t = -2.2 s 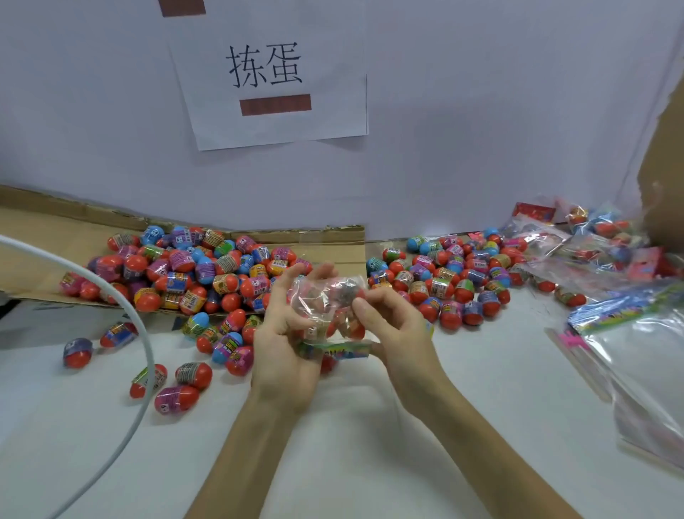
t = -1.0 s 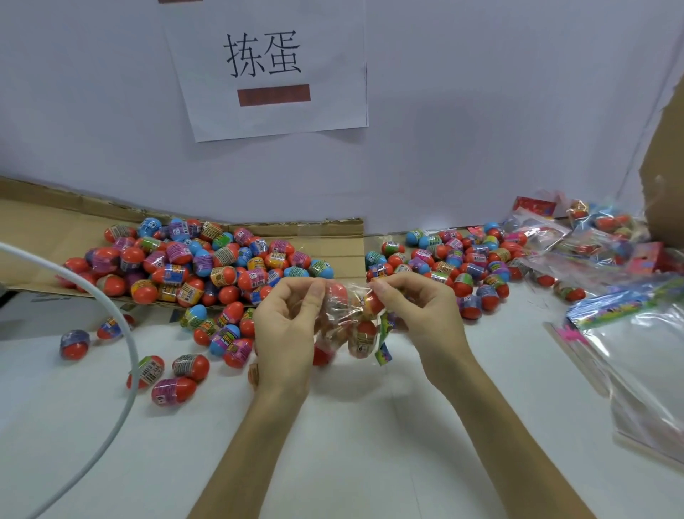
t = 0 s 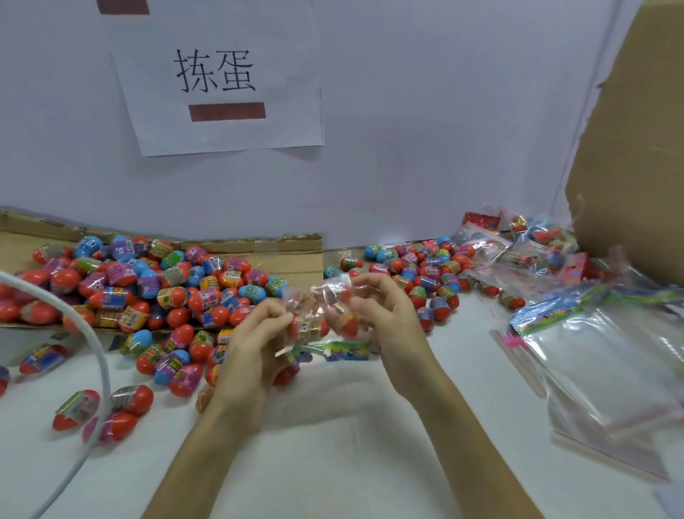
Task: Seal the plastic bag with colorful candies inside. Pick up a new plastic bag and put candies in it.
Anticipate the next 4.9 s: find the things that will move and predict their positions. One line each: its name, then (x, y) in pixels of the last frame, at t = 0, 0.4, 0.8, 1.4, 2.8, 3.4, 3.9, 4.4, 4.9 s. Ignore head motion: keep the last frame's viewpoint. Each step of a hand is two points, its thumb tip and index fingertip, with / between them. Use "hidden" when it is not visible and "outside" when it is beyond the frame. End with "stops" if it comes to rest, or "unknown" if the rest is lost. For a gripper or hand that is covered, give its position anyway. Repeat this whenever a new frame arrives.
clear bag of red candy eggs: (326, 319) (315, 346) (495, 121) hidden hidden hidden hidden hidden hidden
clear bag with blue header: hidden hidden hidden hidden (406, 231) (290, 293) (282, 282) (265, 289) (259, 289)
left hand: (302, 319)/(289, 331) (287, 324)/(294, 318) (282, 309)/(299, 311) (271, 313)/(289, 306) (277, 299)/(307, 301) (273, 316)/(287, 292) (286, 316)/(304, 294) (268, 309)/(282, 291) (259, 308)/(272, 290)
right hand: (351, 300)/(347, 283) (344, 301)/(332, 295) (495, 170)/(478, 165) (384, 294)/(381, 282) (377, 268)/(373, 258) (412, 268)/(403, 269) (333, 282)/(336, 272) (448, 286)/(460, 253) (411, 290)/(398, 267)

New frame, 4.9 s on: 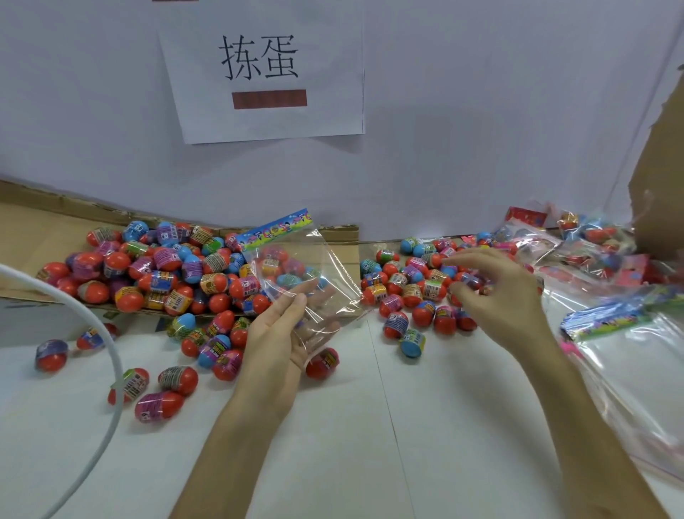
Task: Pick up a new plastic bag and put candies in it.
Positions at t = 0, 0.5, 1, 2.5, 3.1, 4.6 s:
clear bag with blue header: (302, 278) (290, 284) (280, 279) (357, 280) (354, 277) (354, 292)
blue egg with green label: (411, 342) (407, 340) (379, 288) (377, 283) (373, 285) (351, 275)
left hand: (301, 297)/(315, 280) (290, 294)/(305, 279) (281, 294)/(296, 280) (365, 287)/(384, 277) (372, 301)/(383, 291) (363, 293)/(366, 288)
right hand: (457, 286)/(444, 262) (397, 342)/(392, 329) (391, 297)/(376, 275) (383, 298)/(382, 267) (380, 306)/(378, 265) (436, 330)/(431, 312)

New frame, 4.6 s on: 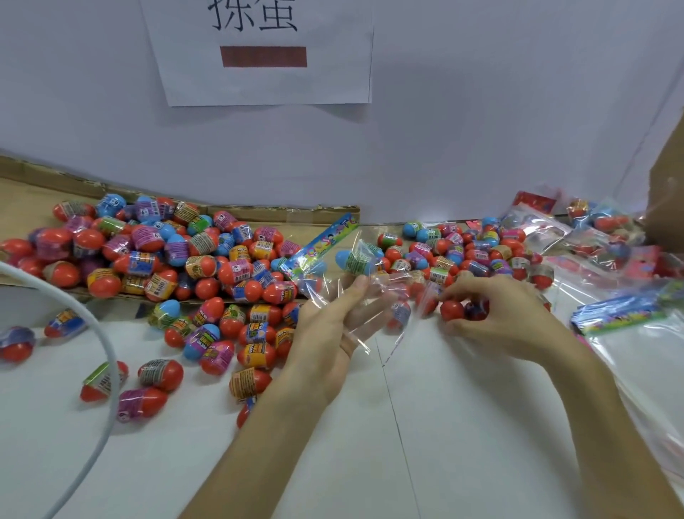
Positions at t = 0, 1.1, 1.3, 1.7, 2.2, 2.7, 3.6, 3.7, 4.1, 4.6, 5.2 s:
clear bag with blue header: (358, 280) (322, 271) (336, 272) (329, 270) (356, 279) (367, 278) (350, 276) (347, 275) (338, 273) (369, 274) (377, 264)
blue egg with green label: (354, 261) (321, 262) (334, 267) (330, 260) (354, 269) (362, 268) (340, 263) (338, 263) (334, 261) (363, 264) (372, 251)
red egg with pink label: (462, 310) (391, 294) (373, 291) (322, 282) (335, 288) (347, 288) (321, 280) (321, 281) (317, 279) (354, 289) (362, 274)
red egg with blue label: hidden hidden hidden (480, 316) (480, 316) (480, 316) (492, 330) (495, 321) (407, 278) (398, 270) (408, 265)
left hand: (368, 282)/(371, 276) (324, 263)/(356, 263) (346, 271)/(365, 269) (344, 271)/(376, 274) (374, 284)/(394, 276) (382, 289)/(400, 282) (353, 273)/(374, 273) (350, 272)/(368, 273) (343, 264)/(372, 263) (386, 284)/(400, 284) (345, 256)/(369, 253)
right hand: (442, 322)/(437, 302) (393, 303)/(402, 286) (382, 306)/(392, 290) (382, 323)/(339, 283) (495, 262)/(479, 233) (530, 246)/(527, 224) (464, 331)/(471, 309) (466, 307)/(470, 300) (409, 279)/(414, 261) (396, 284)/(423, 253) (411, 274)/(418, 255)

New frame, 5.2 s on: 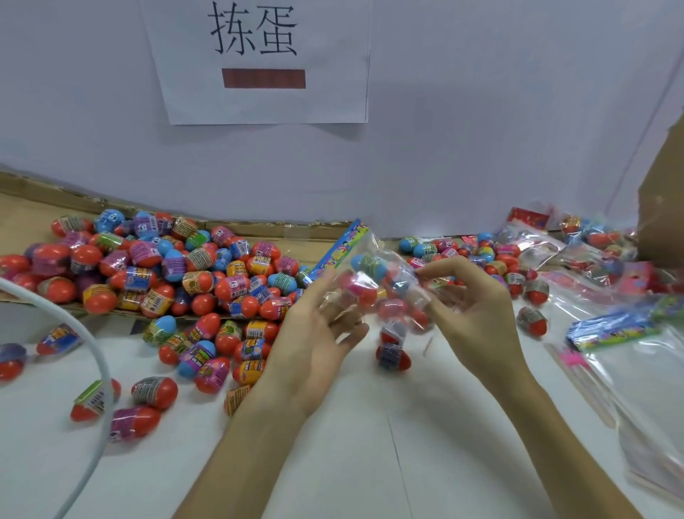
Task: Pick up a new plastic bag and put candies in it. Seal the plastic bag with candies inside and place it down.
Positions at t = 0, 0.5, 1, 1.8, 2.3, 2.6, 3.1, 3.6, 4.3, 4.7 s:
clear bag with blue header: (374, 280) (403, 364) (370, 317) (383, 323) (381, 323) (381, 332) (385, 347) (381, 348) stops
blue egg with green label: (369, 268) (395, 355) (360, 334) hidden hidden hidden (366, 356) stops
red egg with pink label: (359, 291) (422, 378) (385, 314) (392, 332) (390, 338) (390, 346) (393, 361) (394, 357) (390, 356) (394, 361)
red egg with blue label: (404, 284) (427, 319) (346, 281) (369, 307) (363, 306) (365, 311) (374, 311) (371, 308) (362, 311) (368, 315)
red egg with blue-orange label: hidden hidden hidden (438, 254) (403, 283) (397, 291) (406, 308) (395, 300) (390, 299) (394, 313)
left hand: (342, 273)/(366, 270) (346, 264)/(399, 339) (378, 298)/(375, 305) (396, 318)/(393, 303) (394, 309)/(397, 299) (399, 311)/(399, 301) (383, 310)/(385, 299) (383, 306)/(382, 297) (393, 313)/(387, 276) (395, 314)/(400, 294)
right hand: (408, 291)/(415, 272) (443, 332)/(428, 294) (434, 278)/(424, 266) (453, 262)/(462, 242) (421, 287)/(412, 275) (405, 311)/(399, 278) (422, 290)/(404, 287) (404, 312)/(390, 276) (399, 307)/(387, 280) (396, 319)/(392, 309)

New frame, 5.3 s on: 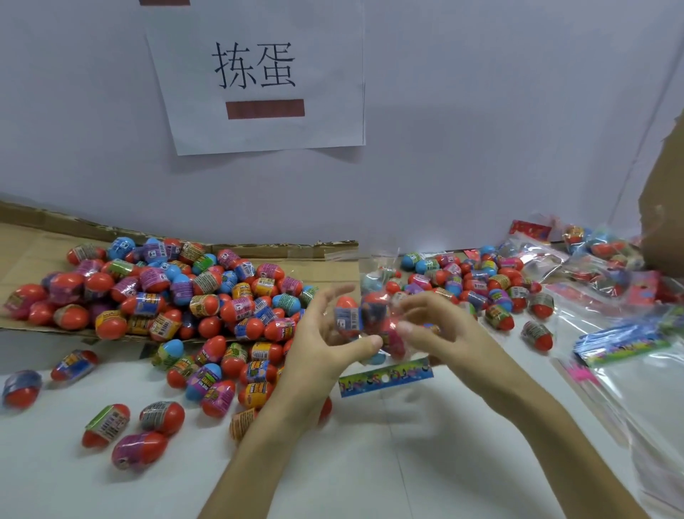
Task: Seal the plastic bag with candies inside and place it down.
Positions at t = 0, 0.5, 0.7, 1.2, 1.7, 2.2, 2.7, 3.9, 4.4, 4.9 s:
clear bag with blue header: (379, 326) (395, 326) (396, 333) (403, 345) (384, 344) (383, 355) (379, 367) (380, 370) (378, 383) (376, 393)
blue egg with green label: (372, 354) (375, 339) (374, 347) (384, 366) (367, 365) (366, 375) (363, 387) (367, 382) (364, 392) (360, 401)
red egg with pink label: (394, 338) (408, 343) (413, 354) (423, 362) (404, 357) (405, 371) (401, 384) (395, 381) (388, 397) (386, 408)
red egg with blue label: (347, 317) (373, 307) (378, 314) (376, 319) (357, 322) (356, 339) (358, 347) hidden hidden hidden
red egg with blue-orange label: (376, 308) (400, 298) (404, 315) (403, 331) (386, 331) (387, 341) (388, 349) hidden hidden hidden
left hand: (383, 345)/(361, 289) (407, 354)/(400, 311) (398, 362)/(402, 322) (393, 315)/(399, 301) (373, 317)/(376, 311) (339, 305)/(360, 292) (339, 298)/(363, 298) (365, 321)/(377, 296) (371, 319)/(385, 305) (376, 321)/(386, 306)
right hand: (394, 323)/(392, 312) (400, 305)/(401, 291) (398, 308)/(396, 302) (394, 315)/(396, 308) (400, 307)/(396, 300) (402, 308)/(395, 307) (405, 303)/(428, 299) (370, 317)/(367, 292) (377, 311)/(376, 299) (380, 303)/(381, 295)

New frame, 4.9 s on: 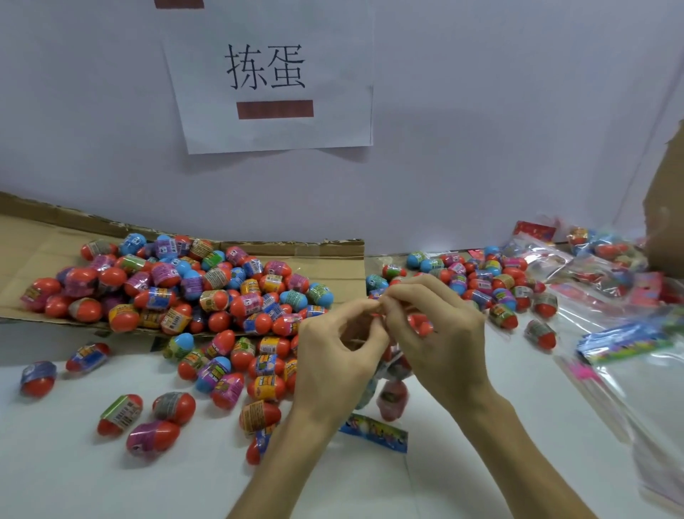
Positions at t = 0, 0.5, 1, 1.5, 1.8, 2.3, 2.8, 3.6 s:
clear bag with blue header: (383, 385) (380, 388) (355, 357) (350, 354) (354, 357) (356, 351) (367, 337) (378, 345)
blue egg with green label: (367, 393) (362, 393) (340, 372) (335, 373) (339, 375) (339, 367) (352, 353) (361, 358)
red egg with pink label: (392, 399) (388, 401) (373, 372) (369, 369) (373, 373) (374, 367) (385, 350) (397, 357)
red egg with blue label: hidden hidden (339, 332) (333, 331) (337, 334) (336, 329) (345, 318) (357, 323)
red egg with blue-orange label: hidden hidden (369, 334) (361, 332) (365, 335) (367, 331) (371, 317) (382, 325)
thin adhesive backing strip: hidden hidden (453, 268) (518, 240) hidden hidden hidden hidden
left hand: (382, 315)/(393, 300) (375, 315)/(388, 307) (321, 285)/(332, 288) (312, 287)/(323, 289) (318, 288)/(330, 291) (319, 285)/(331, 283) (333, 276)/(356, 276) (356, 293)/(373, 282)
right hand: (386, 298)/(387, 290) (388, 290)/(389, 290) (498, 250)/(491, 253) (541, 244)/(505, 254) (572, 201)/(547, 148) (458, 282)/(461, 257) (383, 290)/(384, 297) (377, 293)/(366, 279)

